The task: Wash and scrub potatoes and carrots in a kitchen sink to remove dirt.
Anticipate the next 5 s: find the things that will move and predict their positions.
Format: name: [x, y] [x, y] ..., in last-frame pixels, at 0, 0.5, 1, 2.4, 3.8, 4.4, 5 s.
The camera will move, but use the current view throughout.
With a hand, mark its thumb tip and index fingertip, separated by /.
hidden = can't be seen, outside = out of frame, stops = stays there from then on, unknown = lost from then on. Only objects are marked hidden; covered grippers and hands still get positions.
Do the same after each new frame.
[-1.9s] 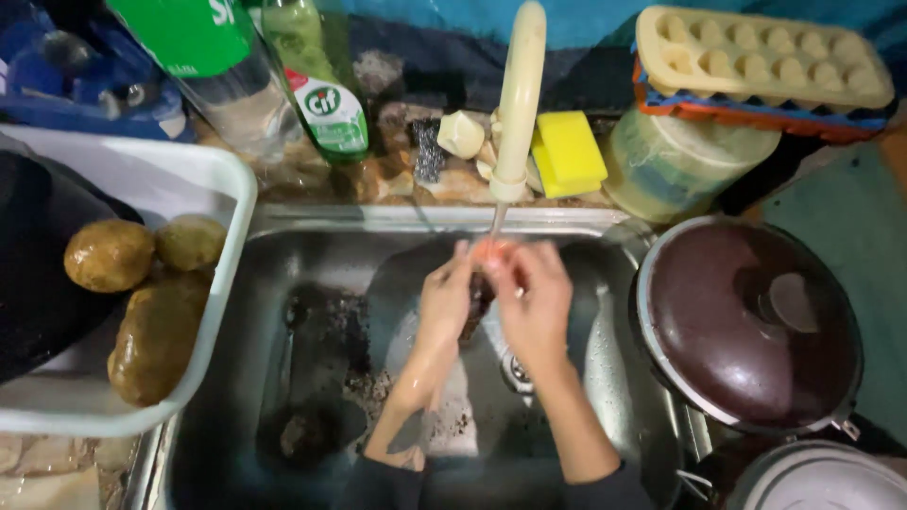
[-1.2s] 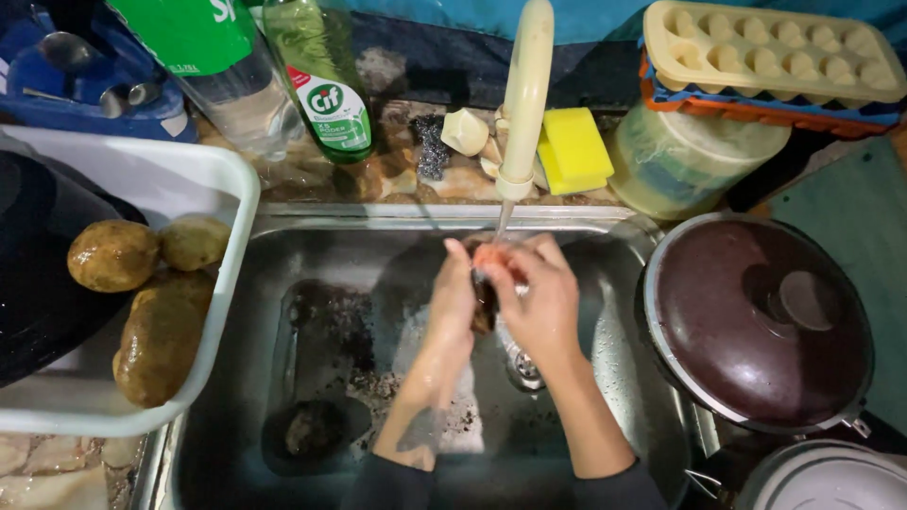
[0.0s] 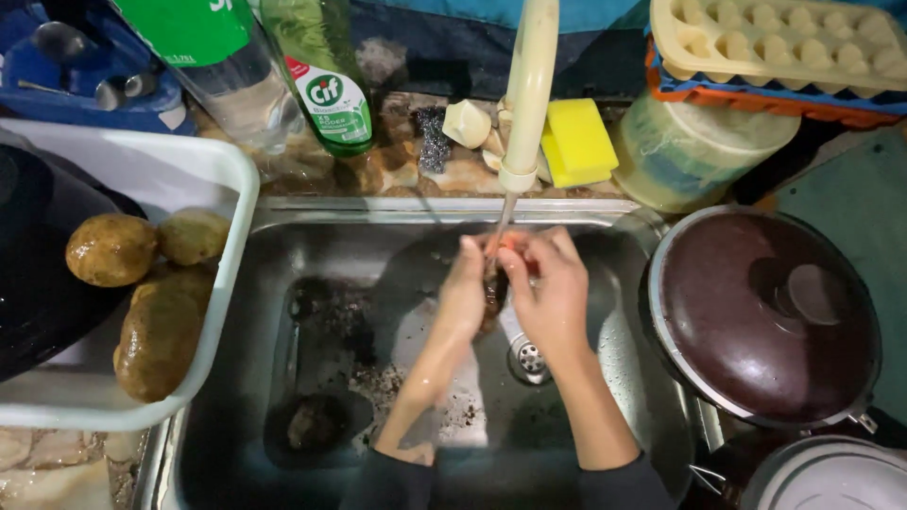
oblong brown potato: [493, 289] [474, 282] [457, 264] [451, 256] [494, 283] [491, 278] [478, 286]
small orange scrub brush: [507, 252] [481, 256] [482, 262] [491, 260] [522, 242] [518, 239] [488, 256]
left hand: [467, 239]/[502, 242] [442, 234]/[464, 224] [409, 234]/[446, 213] [455, 230]/[433, 221] [483, 251]/[495, 245] [466, 240]/[493, 248] [502, 291]/[496, 258]
right hand: [500, 255]/[503, 244] [482, 269]/[485, 251] [482, 270]/[483, 253] [484, 278]/[486, 262] [521, 247]/[527, 232] [511, 250]/[514, 238] [497, 264]/[497, 247]

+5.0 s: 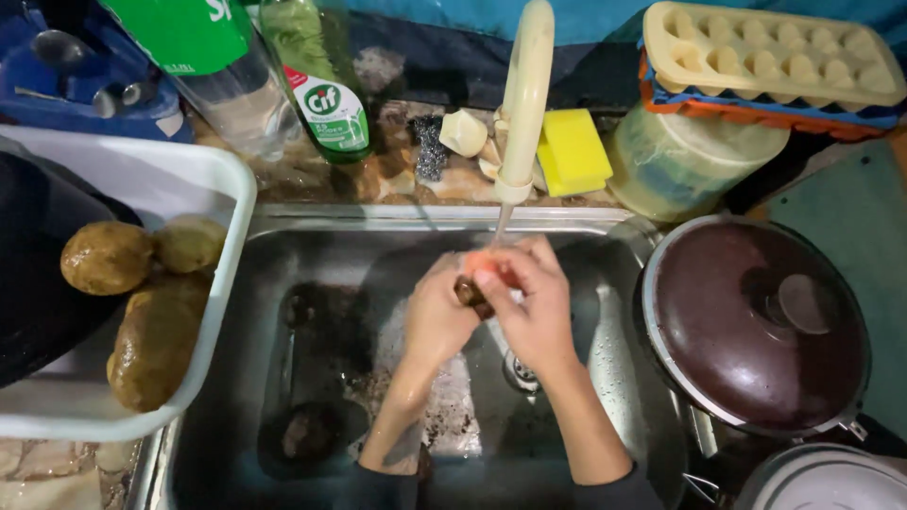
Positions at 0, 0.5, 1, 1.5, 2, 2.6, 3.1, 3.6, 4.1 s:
oblong brown potato: [472, 293] [470, 284] [474, 274] [485, 282] [474, 291] [478, 287] [453, 271] [465, 280] [456, 272]
small orange scrub brush: [480, 264] [476, 262] [501, 254] [508, 251] [484, 246] [504, 246] [460, 276] [479, 266] [460, 289]
left hand: [495, 297]/[489, 265] [487, 278]/[481, 256] [495, 285]/[475, 248] [499, 289]/[482, 267] [461, 253]/[477, 238] [467, 247]/[480, 240] [425, 240]/[455, 247] [435, 245]/[457, 234] [427, 245]/[469, 243]
right hand: [490, 271]/[489, 254] [479, 271]/[484, 258] [498, 265]/[499, 254] [501, 260]/[501, 251] [499, 252]/[498, 247] [499, 257]/[501, 245] [468, 283]/[465, 264] [477, 286]/[470, 272] [470, 289]/[470, 271]

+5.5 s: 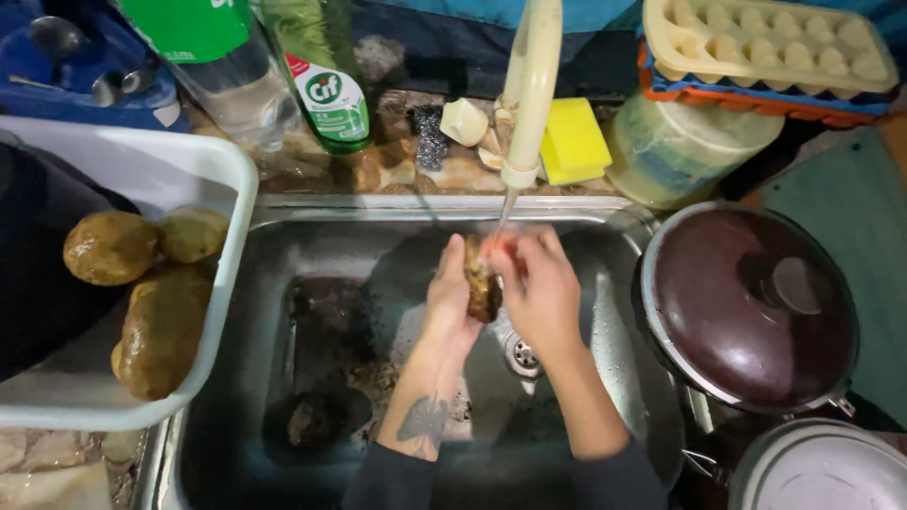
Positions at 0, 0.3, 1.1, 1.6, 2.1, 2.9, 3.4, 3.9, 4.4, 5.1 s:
oblong brown potato: [480, 280] [488, 281] [467, 259] [458, 255] [476, 275] [484, 268] [461, 260] [473, 265] stops
small orange scrub brush: [495, 249] [493, 242] [494, 293] [491, 278] [486, 249] [502, 251] [511, 306] [507, 284] [502, 261] hidden
left hand: [454, 240]/[475, 236] [460, 239]/[480, 235] [433, 229]/[455, 226] [419, 236]/[456, 228] [454, 242]/[486, 240] [460, 241]/[478, 236] [427, 229]/[460, 228] [447, 237]/[475, 240] [447, 233]/[477, 239] [467, 241]/[480, 218]
right hand: [495, 257]/[494, 250] [492, 254]/[497, 247] [500, 295]/[499, 278] [484, 290]/[488, 275] [485, 262]/[499, 247] [506, 243]/[513, 244] [505, 303]/[511, 299] [472, 255]/[476, 242] [507, 254]/[514, 250] [498, 248]/[489, 231]

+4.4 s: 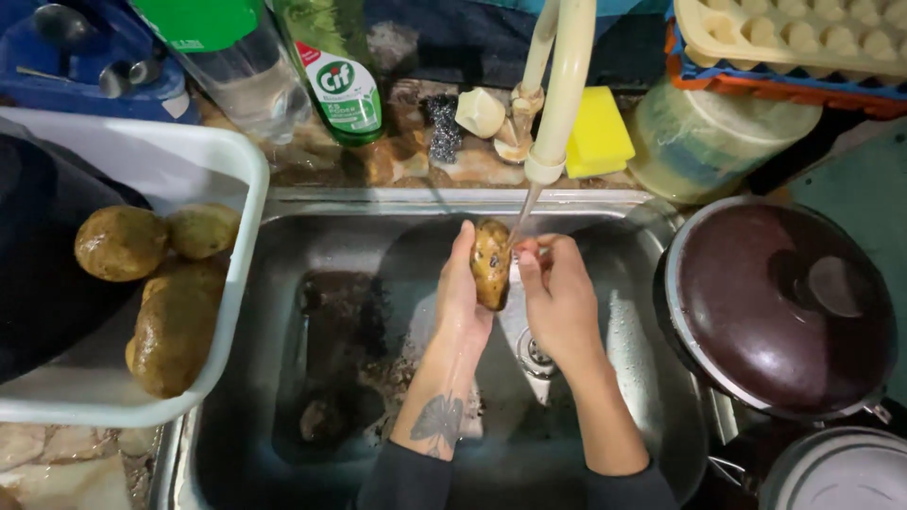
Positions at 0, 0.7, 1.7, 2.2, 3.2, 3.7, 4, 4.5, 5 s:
oblong brown potato: [490, 264] [495, 259] [493, 254] [495, 252] [496, 252] [512, 244] [498, 255] [500, 274] [480, 261]
left hand: [463, 226]/[494, 232] [484, 234]/[498, 211] [480, 227]/[492, 206] [493, 235]/[492, 205] [486, 232]/[493, 205] [514, 261]/[511, 205] [521, 260]/[507, 207] [483, 238]/[502, 227] [453, 229]/[478, 211]
right hand: [527, 248]/[534, 244] [517, 241]/[507, 224] [507, 261]/[503, 219] [511, 249]/[501, 221] [501, 240]/[495, 220] [502, 241]/[496, 220] [510, 235]/[498, 227] [530, 226]/[500, 229] [514, 219]/[490, 228]

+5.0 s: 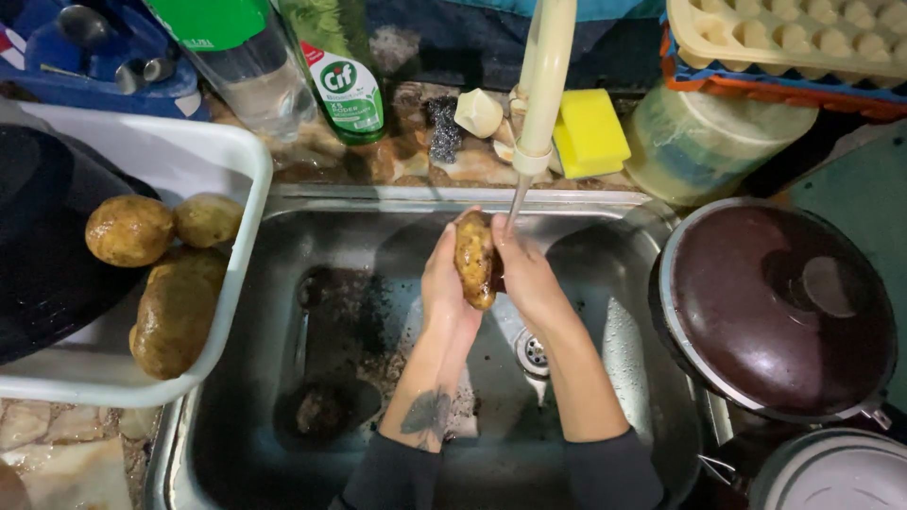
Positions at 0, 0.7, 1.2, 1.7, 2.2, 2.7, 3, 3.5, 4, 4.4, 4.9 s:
oblong brown potato: [475, 259] [476, 259] [502, 275] [485, 278] [483, 279] [486, 266] [487, 264] [476, 256] [489, 257] [492, 245] [486, 246]
small orange scrub brush: hidden hidden [512, 220] [505, 246] [486, 244] [506, 244] [507, 243] [487, 276] [514, 251] [503, 269] [519, 247]
left hand: [448, 227]/[473, 210] [471, 220]/[476, 208] [488, 233]/[505, 226] [474, 225]/[498, 234] [464, 231]/[484, 218] [459, 228]/[480, 223] [458, 228]/[479, 221] [442, 227]/[477, 225] [464, 230]/[485, 223] [466, 232]/[485, 218] [468, 231]/[466, 202]
right hand: [507, 218]/[485, 227] [513, 233]/[512, 236] [510, 232]/[514, 213] [501, 260]/[498, 233] [494, 247]/[498, 225] [501, 255]/[502, 228] [503, 255]/[507, 236] [485, 279]/[482, 256] [506, 266]/[500, 242] [512, 269]/[510, 245] [505, 273]/[501, 247]

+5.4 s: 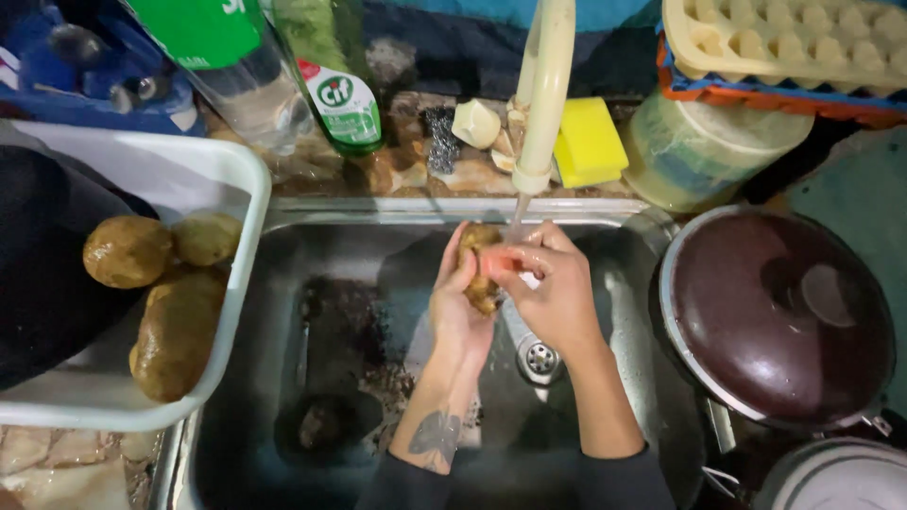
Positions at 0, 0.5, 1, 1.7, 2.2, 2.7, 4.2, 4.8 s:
oblong brown potato: [480, 268] [481, 264] [480, 272] [480, 265] [500, 280] [478, 266] [465, 260] [473, 269]
small orange scrub brush: [497, 264] [542, 256] [499, 247] [488, 259] [505, 249] [503, 275] [477, 277] [511, 267]
left hand: [467, 252]/[466, 222] [461, 246]/[462, 220] [462, 250]/[472, 224] [450, 241]/[482, 234] [469, 239]/[503, 225] [442, 246]/[482, 231] [431, 247]/[455, 233] [430, 249]/[462, 234]
right hand: [499, 264]/[496, 241] [535, 265]/[535, 242] [504, 259]/[509, 239] [485, 282]/[482, 257] [502, 265]/[503, 246] [502, 289]/[506, 264] [486, 285]/[490, 265] [506, 275]/[507, 259]

